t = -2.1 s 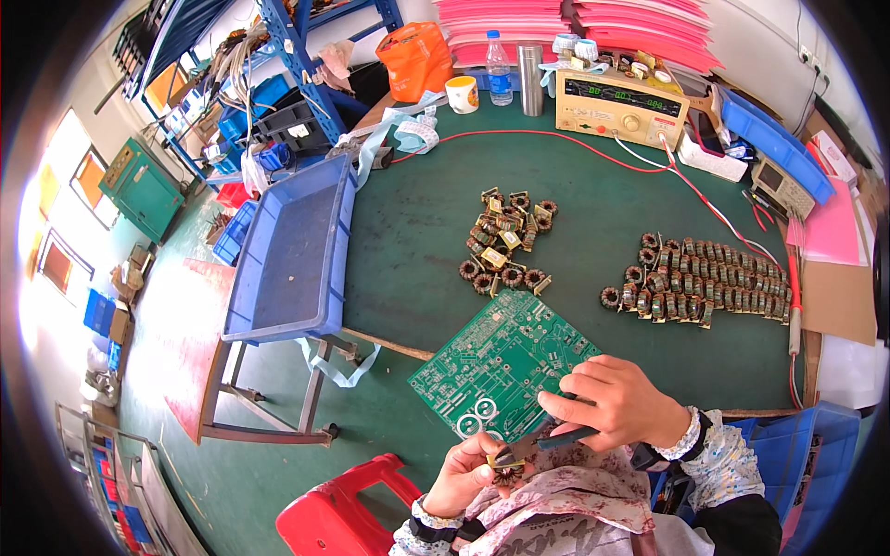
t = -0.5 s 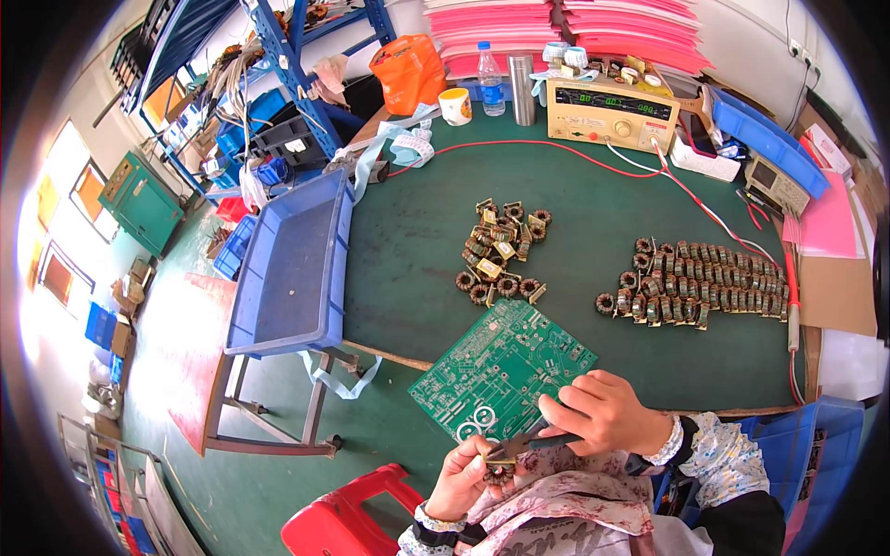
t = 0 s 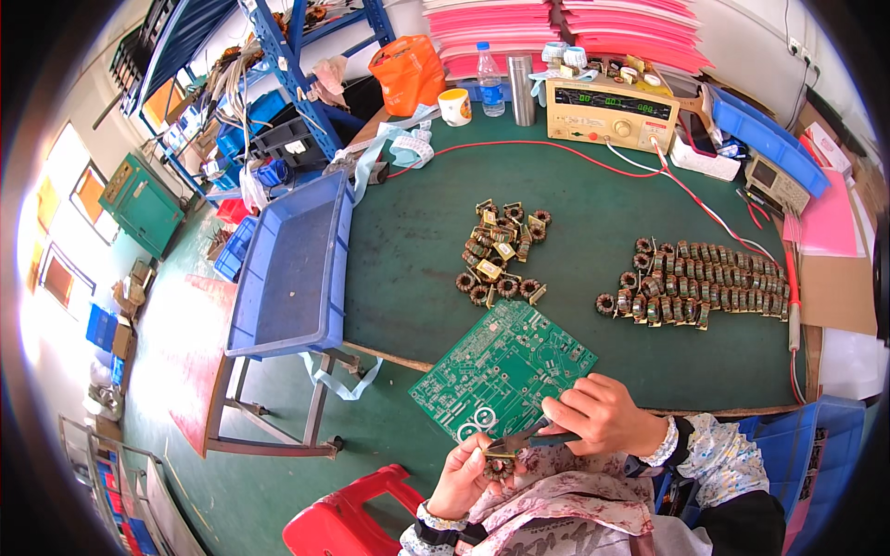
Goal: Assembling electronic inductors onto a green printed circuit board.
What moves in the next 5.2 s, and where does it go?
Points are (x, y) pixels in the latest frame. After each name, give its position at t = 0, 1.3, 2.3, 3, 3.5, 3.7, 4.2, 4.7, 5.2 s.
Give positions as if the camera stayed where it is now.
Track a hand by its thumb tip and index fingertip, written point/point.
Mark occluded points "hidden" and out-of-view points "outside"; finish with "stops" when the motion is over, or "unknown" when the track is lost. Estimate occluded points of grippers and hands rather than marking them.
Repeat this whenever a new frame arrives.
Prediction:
green printed circuit board: (501, 375) (501, 375) (501, 375) (501, 375) (501, 375) (501, 375) (501, 385) (509, 397) (507, 398)
teal-handled pliers: (528, 439) (674, 385) (749, 361) stops
toroidal copper inductor: (499, 464) (511, 458) (720, 329) (707, 319) stops
toroidal copper inductor: (530, 289) (530, 289) (530, 289) (530, 289) (530, 289) (528, 290) (601, 353) (601, 373) (593, 383)
left hand: (473, 447)/(491, 446) (511, 475)/(507, 436) (495, 422)/(499, 395) (463, 428)/(468, 416) (422, 447)/(396, 420) (448, 444)/(434, 424) (483, 441)/(494, 430) (486, 458)/(492, 445) (492, 462)/(495, 442)
right hand: (553, 433)/(550, 403) (671, 409)/(695, 362) (716, 327)/(723, 325) (703, 334)/(711, 307) (563, 318)/(566, 290) (528, 306)/(535, 281) (598, 362)/(601, 341) (605, 382)/(601, 362) (601, 389)/(590, 372)

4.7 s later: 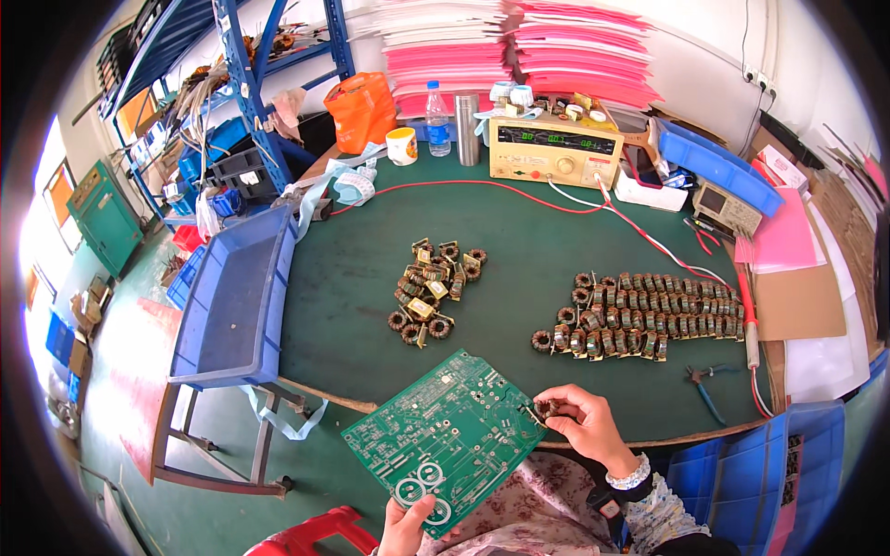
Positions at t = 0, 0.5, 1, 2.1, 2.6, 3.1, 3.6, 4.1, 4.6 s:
green printed circuit board: (445, 436) (442, 437) (441, 437) (458, 429) (456, 427) (456, 427) (431, 452) (433, 448) (441, 439)
teal-handled pliers: (705, 384) (705, 384) (705, 384) (705, 384) (705, 384) (715, 361) (723, 381) stops
toroidal copper inductor: (541, 410) (531, 421) (534, 425) (605, 380) (679, 349) stops
toroidal copper inductor: (439, 327) (439, 327) (439, 327) (439, 327) (439, 327) (439, 327) (436, 332) (526, 374) (540, 416)
left hand: (426, 498)/(432, 485) (431, 502)/(434, 482) (432, 505)/(433, 482) (424, 502)/(432, 495) (420, 507)/(431, 495) (433, 498)/(437, 480) (409, 515)/(412, 497) (416, 514)/(419, 497) (423, 507)/(425, 485)
right hand: (547, 419)/(542, 399) (543, 426)/(529, 410) (538, 431)/(526, 416) (622, 371)/(599, 377) (667, 367)/(678, 338) (700, 375)/(714, 345) (461, 357)/(434, 335) (533, 383)/(525, 367) (545, 425)/(548, 411)

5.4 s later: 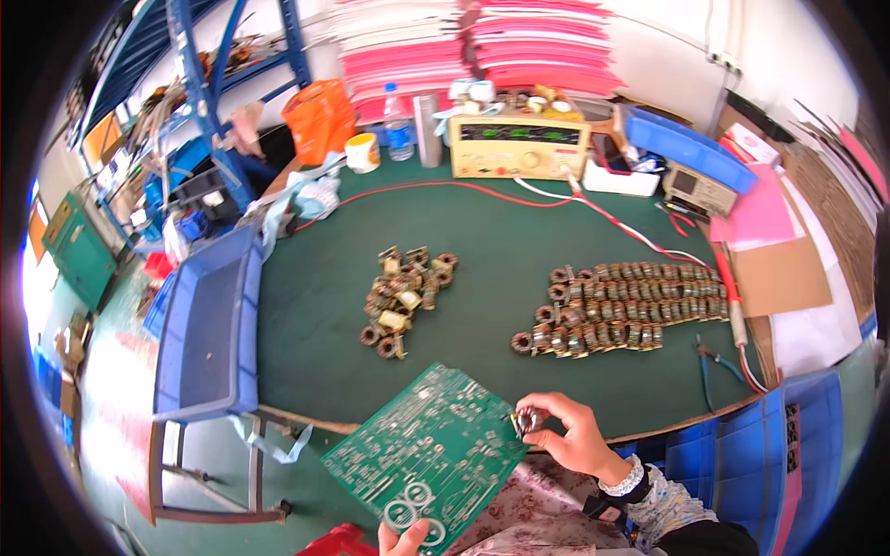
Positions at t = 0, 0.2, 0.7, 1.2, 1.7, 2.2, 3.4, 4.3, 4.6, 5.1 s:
green printed circuit board: (428, 453) (426, 450) (432, 444) (427, 454) (411, 468) (417, 457) (428, 444) (410, 466) (393, 468) (395, 464)
toroidal copper inductor: (527, 421) (636, 338) (672, 334) (663, 334) stops
toroidal copper inductor: (388, 346) (388, 346) (388, 346) (388, 346) (447, 381) (513, 415) (676, 333) hidden hidden hidden
bunch of toroidal copper inductors: (406, 289) (406, 289) (406, 289) (406, 289) (406, 289) (406, 289) (406, 289) (406, 289) (389, 294) (403, 307)
left hand: (421, 524)/(426, 509) (408, 540)/(418, 516) (414, 524)/(419, 510) (418, 524)/(418, 506) (394, 536)/(397, 522) (399, 527)/(403, 514) (409, 532)/(415, 510) (392, 534)/(393, 514) (372, 539)/(376, 526) (374, 539)/(376, 527)
right hand: (529, 430)/(529, 401) (625, 356)/(638, 328) (673, 346)/(676, 315) (490, 394)/(474, 364) (426, 383)/(413, 361) (521, 426)/(514, 403) (673, 352)/(678, 319) (510, 373)/(495, 331) (397, 307)/(394, 258) (377, 286)/(390, 283)

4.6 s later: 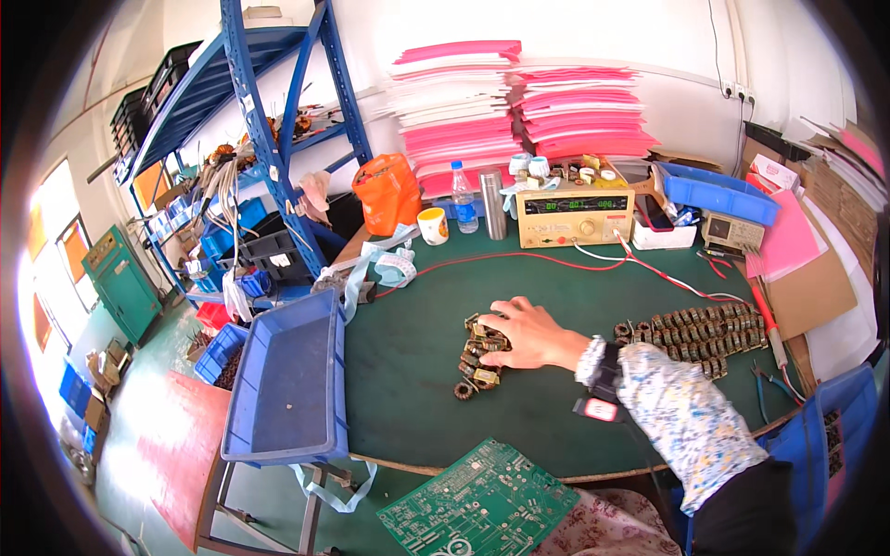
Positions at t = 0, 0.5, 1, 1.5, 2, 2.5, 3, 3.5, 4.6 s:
green printed circuit board: (480, 507) (481, 505) (489, 510) (507, 515) (535, 497) (535, 496) (533, 495) (540, 491) (520, 507)
toroidal copper inductor: hidden hidden (551, 393) (559, 402) (627, 440) (627, 475) (618, 479) (637, 455) (725, 364)
bunch of toroidal copper inductors: (483, 353) (492, 365) (495, 389) stops
left hand: outside outside outside outside outside/(510, 545) outside/(517, 542) outside/(525, 543) outside/(519, 555) outside
right hand: (490, 364)/(485, 322) (465, 347)/(474, 345) (541, 362)/(530, 340) (578, 413)/(566, 385) (630, 458)/(630, 429) (637, 482)/(627, 466) (623, 488)/(616, 465) (644, 461)/(649, 433) (582, 429)/(573, 410)

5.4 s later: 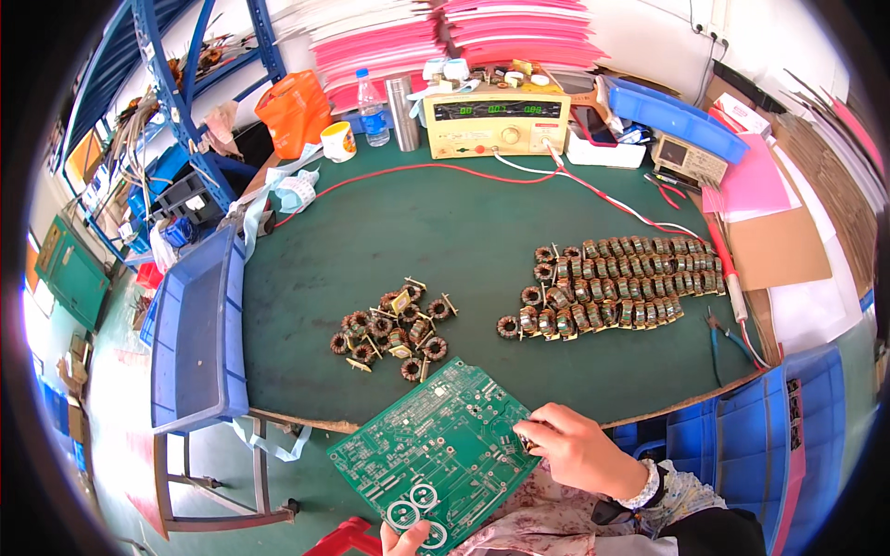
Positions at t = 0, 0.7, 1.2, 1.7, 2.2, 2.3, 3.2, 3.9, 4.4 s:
green printed circuit board: (435, 449) (442, 445) (438, 460) (417, 477) (433, 454) stops
toroidal copper inductor: (530, 436) (692, 304) (685, 306) stops
toroidal copper inductor: (413, 368) (413, 368) (413, 368) (480, 389) (532, 419) (534, 420) (522, 439) (696, 301) (694, 303)
left hand: (418, 523)/(423, 509) (416, 525)/(420, 512) (409, 535)/(410, 514) (389, 551)/(390, 525) (424, 529)/(421, 504) unknown
right hand: (537, 447)/(524, 427) (696, 318)/(696, 290) (516, 387)/(482, 368) (489, 401)/(467, 394) (537, 426)/(534, 404) (536, 432)/(534, 402) (522, 448)/(518, 419) (693, 326)/(697, 295) (647, 334)/(650, 308)

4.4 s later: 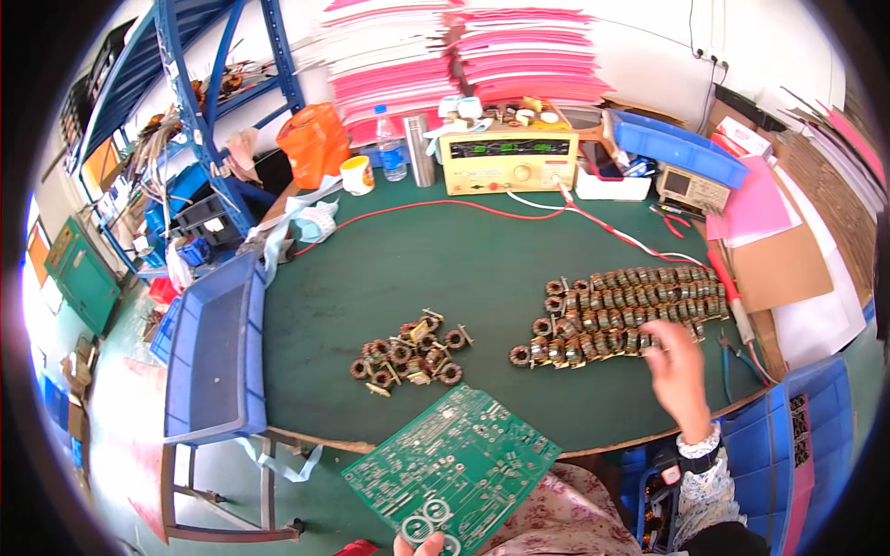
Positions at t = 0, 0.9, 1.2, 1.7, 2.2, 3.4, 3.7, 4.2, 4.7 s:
green printed circuit board: (451, 470) (434, 473) (431, 474) (434, 469) (434, 463) (436, 474) (436, 471) stops
toroidal copper inductor: (449, 374) (530, 449) (526, 456) (570, 407) (709, 315) (703, 329) stops
toroidal copper inductor: (456, 338) (456, 338) (456, 338) (456, 338) (456, 338) (504, 412) (533, 447) (535, 448) (511, 455)
left hand: (435, 537)/(437, 523) (419, 541)/(421, 524) (419, 541)/(419, 522) (416, 544)/(419, 533) (415, 544)/(416, 525) (424, 542)/(424, 524) stops
right hand: (652, 358)/(654, 334) (535, 460)/(527, 436) (534, 468)/(523, 448) (572, 421)/(575, 395) (704, 344)/(708, 305) (516, 420)/(499, 400) (543, 458)/(535, 433) (549, 451)/(536, 436) (523, 472)/(510, 442)

